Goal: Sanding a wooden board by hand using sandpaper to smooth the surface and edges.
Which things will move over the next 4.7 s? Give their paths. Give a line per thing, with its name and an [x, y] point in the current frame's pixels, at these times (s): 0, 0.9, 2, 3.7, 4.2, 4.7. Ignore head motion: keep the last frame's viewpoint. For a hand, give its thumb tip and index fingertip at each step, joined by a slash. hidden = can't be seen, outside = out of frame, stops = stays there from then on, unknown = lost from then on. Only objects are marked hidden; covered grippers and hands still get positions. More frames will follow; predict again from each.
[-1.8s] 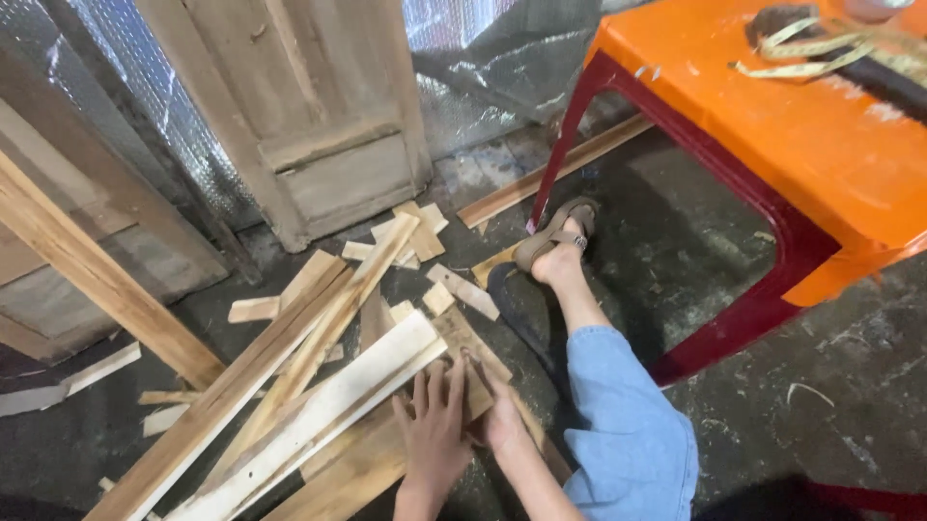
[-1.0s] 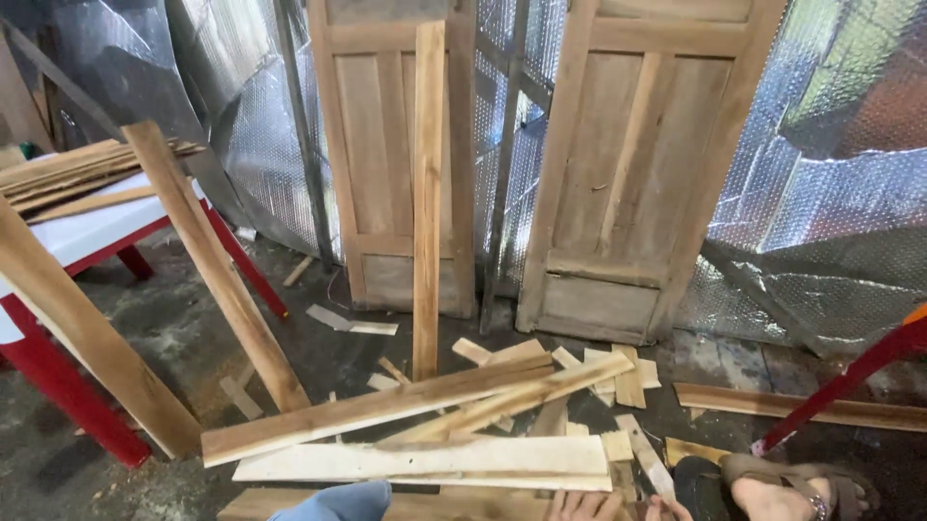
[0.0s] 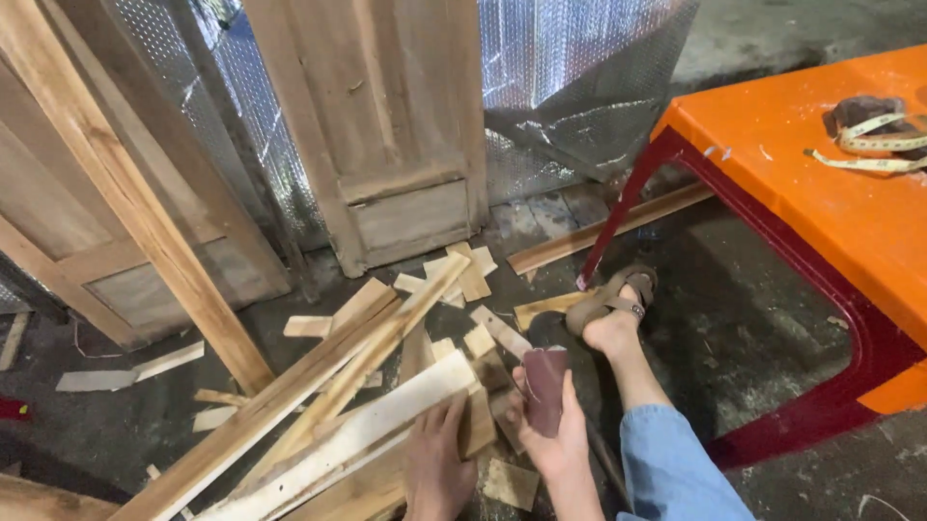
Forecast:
long light-brown wooden board: [362, 492] [372, 484] [407, 458] outside outside outside
folded maroon sandpaper: [545, 388] [536, 400] [517, 398] [503, 393] [514, 420] [529, 406]
left hand: [477, 454]/[463, 395] [469, 458]/[468, 396] [473, 482]/[503, 428] [456, 458]/[457, 385] [457, 460]/[454, 390] [466, 474]/[466, 403]
right hand: [568, 373]/[528, 366] [535, 400]/[534, 382] [516, 395]/[511, 384] [602, 300]/[596, 288] [580, 299]/[577, 309] [590, 295]/[591, 293]

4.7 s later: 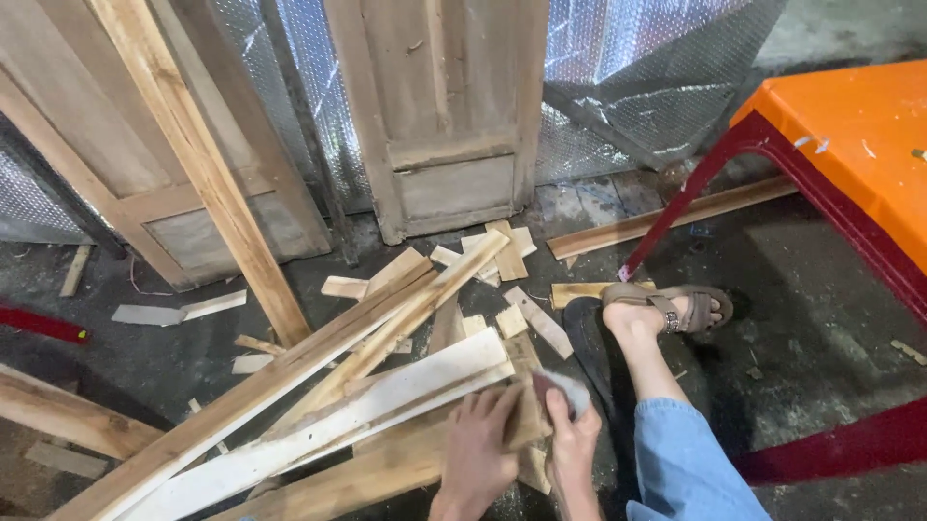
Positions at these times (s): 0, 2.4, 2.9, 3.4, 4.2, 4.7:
long light-brown wooden board: [340, 488] [325, 468] [318, 474] stops
folded maroon sandpaper: [559, 394] [532, 406] [535, 419] [544, 437] [544, 434] [531, 414]
left hand: [509, 447]/[516, 378] [491, 442]/[496, 377] [501, 424]/[496, 373] [500, 413]/[498, 368] [496, 423]/[491, 366] [502, 425]/[490, 370]
right hand: [635, 289]/[637, 288] [623, 296]/[628, 303] [613, 294]/[616, 304] [620, 290]/[617, 300] [614, 287]/[614, 288] [610, 288]/[608, 299]

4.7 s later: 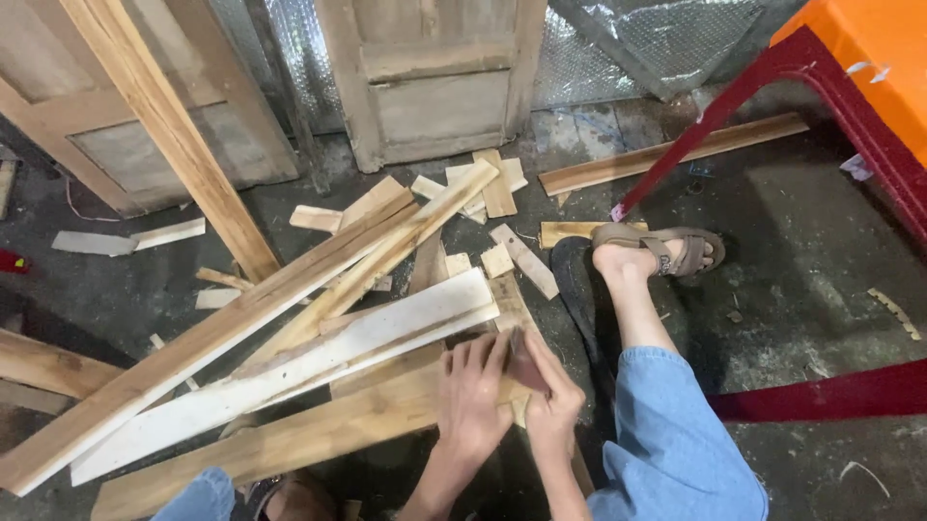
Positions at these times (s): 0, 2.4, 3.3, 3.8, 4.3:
folded maroon sandpaper: [524, 362] [521, 350] [529, 386] [534, 389] [527, 360]
right hand: [616, 239]/[612, 250] [637, 230]/[634, 225] [623, 244]/[619, 246] [620, 237]/[618, 247] [629, 230]/[623, 228]

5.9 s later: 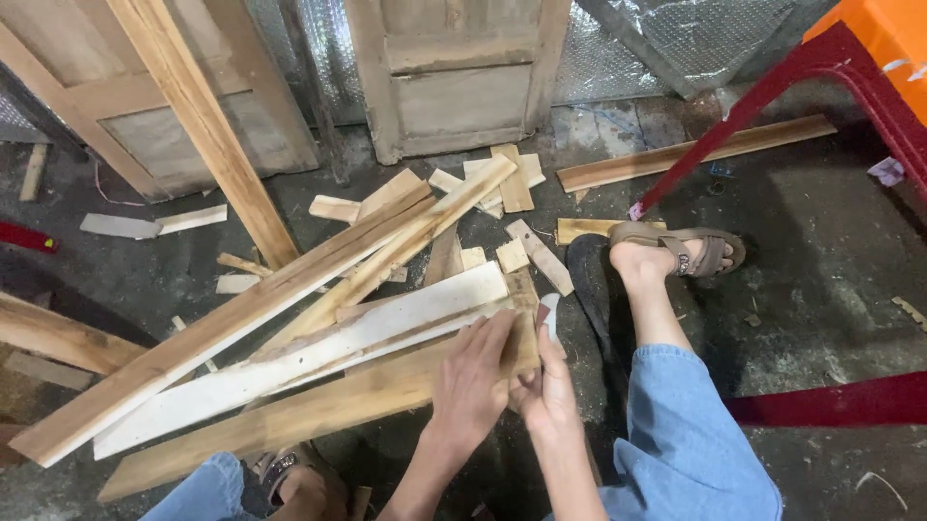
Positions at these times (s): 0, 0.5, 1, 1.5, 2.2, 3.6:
folded maroon sandpaper: [546, 318] [546, 328] [550, 310] [548, 336] [548, 325] [554, 341]
left hand: [522, 361]/[509, 311] [517, 378]/[515, 322] [515, 381]/[525, 325] [519, 381]/[519, 324] [513, 381]/[513, 325] [508, 371]/[507, 314]
right hand: [664, 234]/[654, 221] [648, 241]/[654, 232] [631, 237]/[637, 245] [649, 229]/[652, 226] stops

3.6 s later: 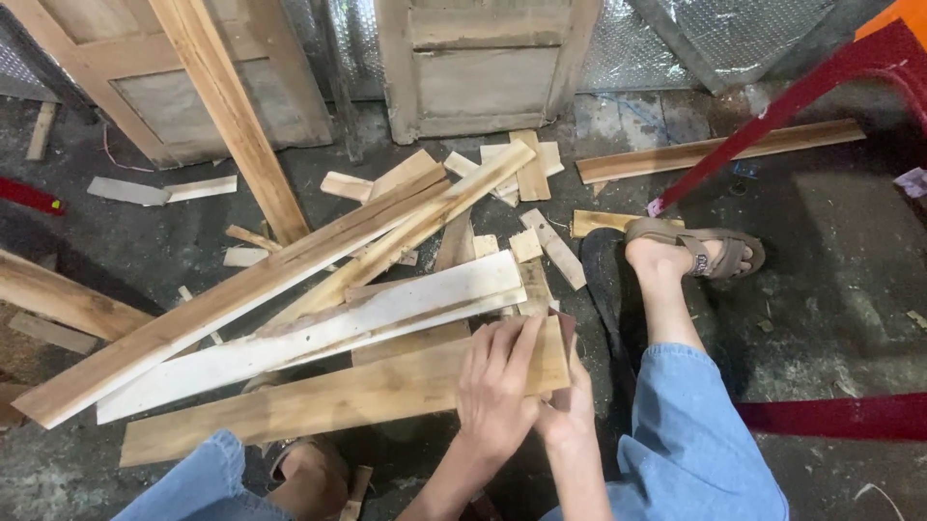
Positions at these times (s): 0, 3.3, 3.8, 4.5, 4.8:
long light-brown wooden board: [348, 399] [338, 387] [332, 403] [371, 405] [372, 410]
folded maroon sandpaper: [566, 336] [579, 356] [585, 354] [581, 340] [581, 345]
left hand: [533, 370]/[537, 312] [533, 372]/[540, 300] [547, 335]/[541, 334] [566, 350]/[570, 341] [566, 357]/[567, 324]
right hand: [675, 226]/[673, 222] [669, 227]/[664, 221] [595, 338]/[584, 339] [583, 337]/[562, 323] [582, 344]/[559, 337]

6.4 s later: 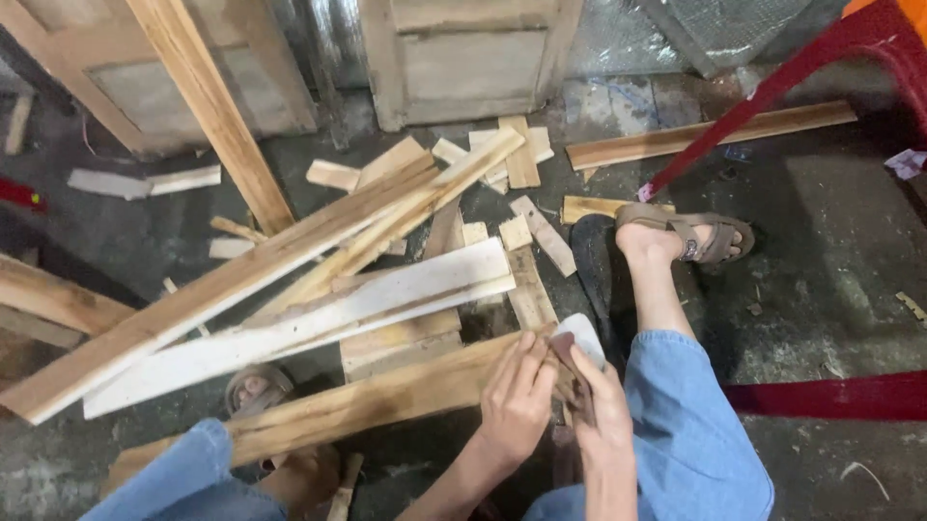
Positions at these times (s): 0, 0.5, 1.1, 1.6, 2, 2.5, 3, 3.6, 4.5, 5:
long light-brown wooden board: [342, 411] [332, 413] [337, 415] [342, 414] [349, 416] [338, 413] [388, 330] [390, 315] [397, 290] [369, 316]
folded maroon sandpaper: [577, 347] [573, 343] [561, 319] [570, 330] [582, 321] [573, 304] [608, 306] [554, 324] [538, 349] [520, 346]
left hand: [552, 368]/[549, 360] [552, 366]/[551, 359] [558, 370]/[557, 362] [562, 379]/[560, 367] [563, 376]/[561, 365] [500, 395]/[479, 321] [436, 317]/[428, 292] [354, 241]/[353, 223] [178, 381]/[179, 387] [150, 391]/[134, 396]
right hand: [573, 352]/[563, 347] [573, 347]/[565, 344] [563, 329]/[563, 331] [570, 334]/[562, 336] [577, 321]/[563, 314] [579, 295]/[567, 315] [612, 295]/[608, 282] [557, 314]/[551, 302] [540, 333]/[533, 343] [516, 331]/[521, 335]

